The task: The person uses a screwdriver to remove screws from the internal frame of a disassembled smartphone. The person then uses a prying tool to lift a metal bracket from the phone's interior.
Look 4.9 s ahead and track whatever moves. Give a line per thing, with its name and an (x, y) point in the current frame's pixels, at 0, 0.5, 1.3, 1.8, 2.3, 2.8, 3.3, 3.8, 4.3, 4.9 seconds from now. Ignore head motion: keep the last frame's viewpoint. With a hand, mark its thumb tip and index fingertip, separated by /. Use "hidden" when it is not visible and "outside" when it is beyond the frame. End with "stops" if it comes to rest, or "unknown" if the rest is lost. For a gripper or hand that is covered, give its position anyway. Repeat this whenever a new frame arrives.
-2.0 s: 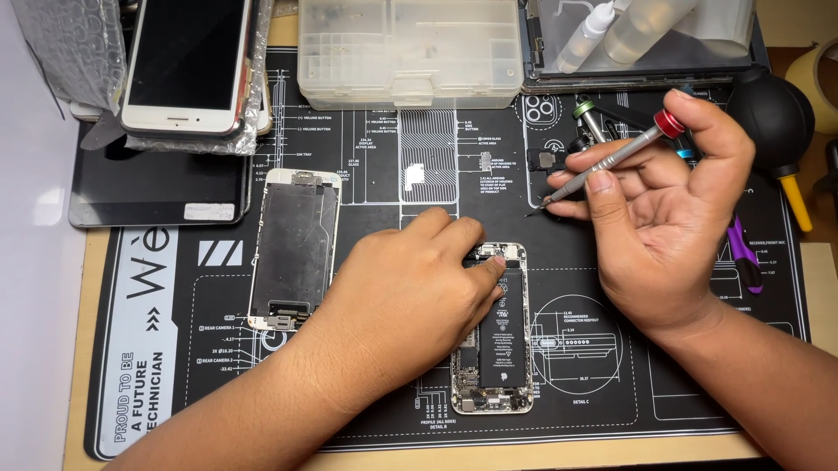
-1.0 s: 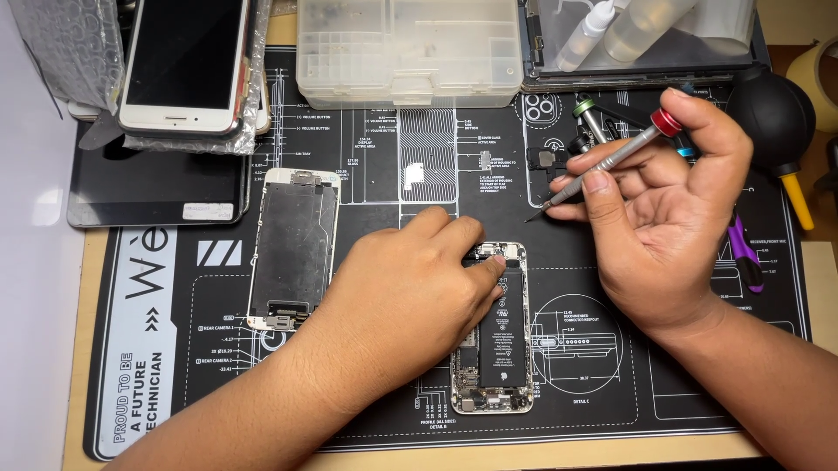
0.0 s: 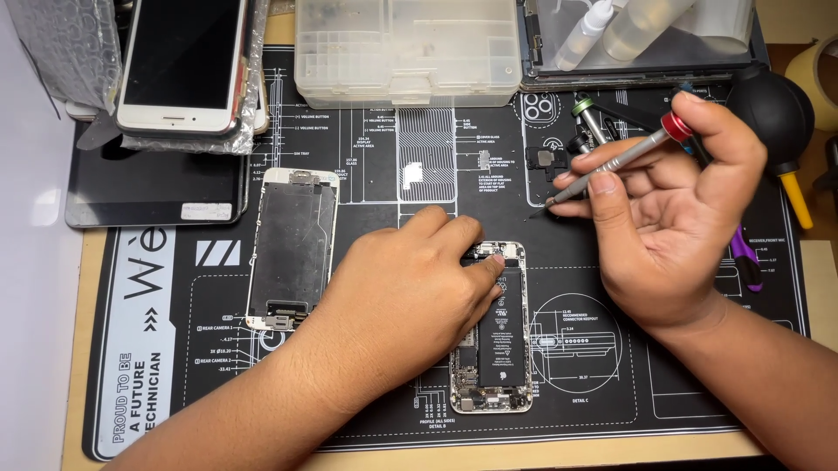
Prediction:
silver precision screwdriver with red cap: (615, 162) (606, 166) (605, 157) (613, 181) (591, 229) (587, 231) (580, 253) (581, 251) (578, 256) (582, 260)
left hand: (496, 289)/(479, 274) (498, 286)/(483, 274) (498, 287)/(481, 273) (497, 287)/(480, 273) (498, 285)/(480, 275) (498, 285)/(478, 275) (498, 286)/(476, 274) (498, 285)/(476, 275) (497, 286)/(480, 274) (476, 282)/(481, 269)
right hand: (599, 175)/(678, 112) (591, 179)/(665, 115) (580, 167)/(661, 98) (593, 185)/(684, 124) (566, 238)/(651, 191) (553, 248)/(633, 195) (568, 259)/(613, 240) (597, 256)/(643, 236) (577, 268)/(627, 248) (580, 265)/(621, 249)

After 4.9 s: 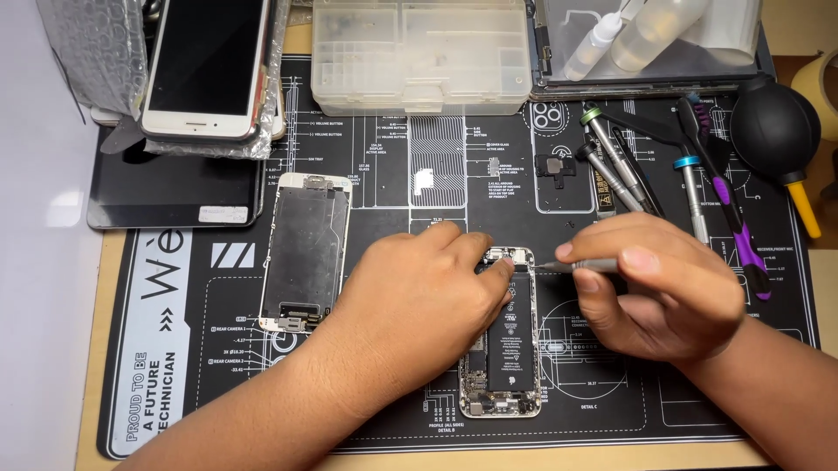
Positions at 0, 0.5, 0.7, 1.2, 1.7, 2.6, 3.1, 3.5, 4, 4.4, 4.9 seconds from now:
silver precision screwdriver with red cap: (592, 266) (605, 182) (607, 180) (613, 174) (616, 166) (623, 162) (606, 229) (573, 251) (565, 252) (578, 235) (598, 218)
left hand: (485, 287)/(490, 275) (502, 297)/(479, 264) (502, 297)/(481, 266) (502, 299)/(480, 265) (504, 298)/(482, 269) (501, 298)/(482, 264) (501, 307)/(494, 235) (501, 307)/(494, 240) (500, 308)/(484, 258) (503, 308)/(483, 259) (504, 272)/(495, 251)
right hand: (589, 271)/(630, 254) (603, 185)/(671, 151) (608, 183)/(675, 152) (610, 175)/(682, 140) (613, 168)/(683, 129) (622, 160)/(695, 123) (608, 234)/(688, 195) (573, 261)/(628, 218) (563, 266)/(607, 230) (576, 246)/(643, 197) (607, 208)/(685, 167)

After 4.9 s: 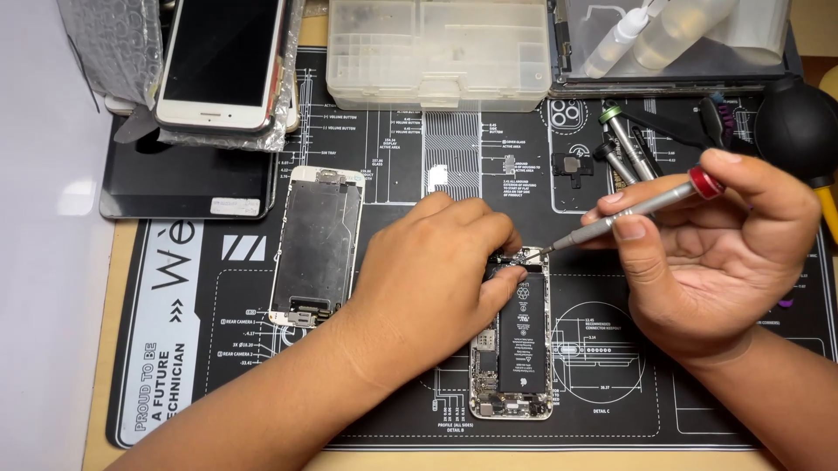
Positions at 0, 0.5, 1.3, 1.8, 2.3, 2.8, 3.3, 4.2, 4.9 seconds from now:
silver precision screwdriver with red cap: (621, 218) (615, 218) (613, 222) (612, 222) (610, 220) (610, 219) (610, 220) (604, 236) (583, 251)
left hand: (519, 272)/(510, 250) (521, 272)/(508, 261) (515, 271)/(505, 271) (517, 270)/(507, 270) (517, 274)/(502, 274) (516, 274)/(504, 271) (519, 275)/(505, 270) (521, 310)/(504, 243) (519, 312)/(511, 245)
right hand: (629, 209)/(715, 168) (617, 212)/(697, 167) (615, 218)/(694, 172) (614, 221)/(695, 174) (610, 219)/(690, 172) (609, 216)/(692, 171) (608, 218)/(690, 170) (602, 243)/(682, 194) (586, 261)/(647, 222)

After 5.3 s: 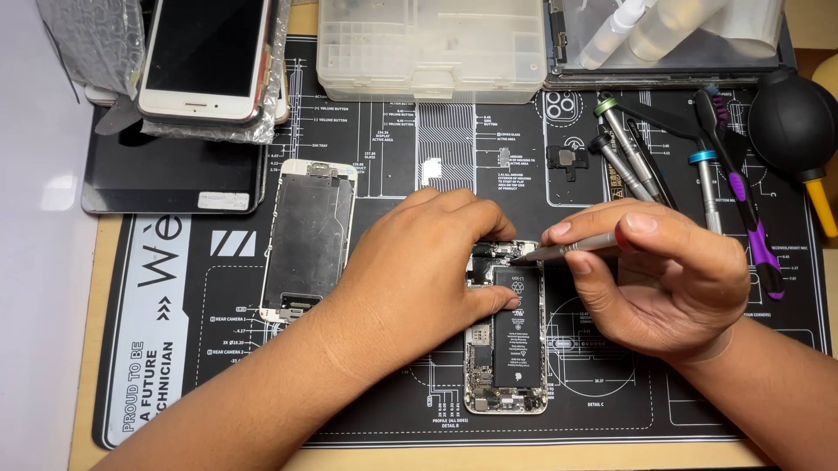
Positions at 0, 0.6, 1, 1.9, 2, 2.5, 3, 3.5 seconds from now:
silver precision screwdriver with red cap: (572, 247) (563, 262) (561, 264) (559, 254) (561, 248) (670, 186) (718, 151) (687, 156)
left hand: (514, 308)/(506, 242) (514, 304)/(506, 242) (516, 307)/(508, 241) (514, 303)/(511, 239) (514, 301)/(511, 239) (503, 240)/(508, 230) (509, 249)/(512, 235) (505, 243)/(512, 237)
right hand: (577, 256)/(641, 220) (549, 279)/(602, 263) (560, 279)/(596, 262) (555, 264)/(596, 241) (551, 264)/(605, 233) (656, 196)/(780, 142) (703, 155)/(828, 100) (682, 157)/(773, 94)

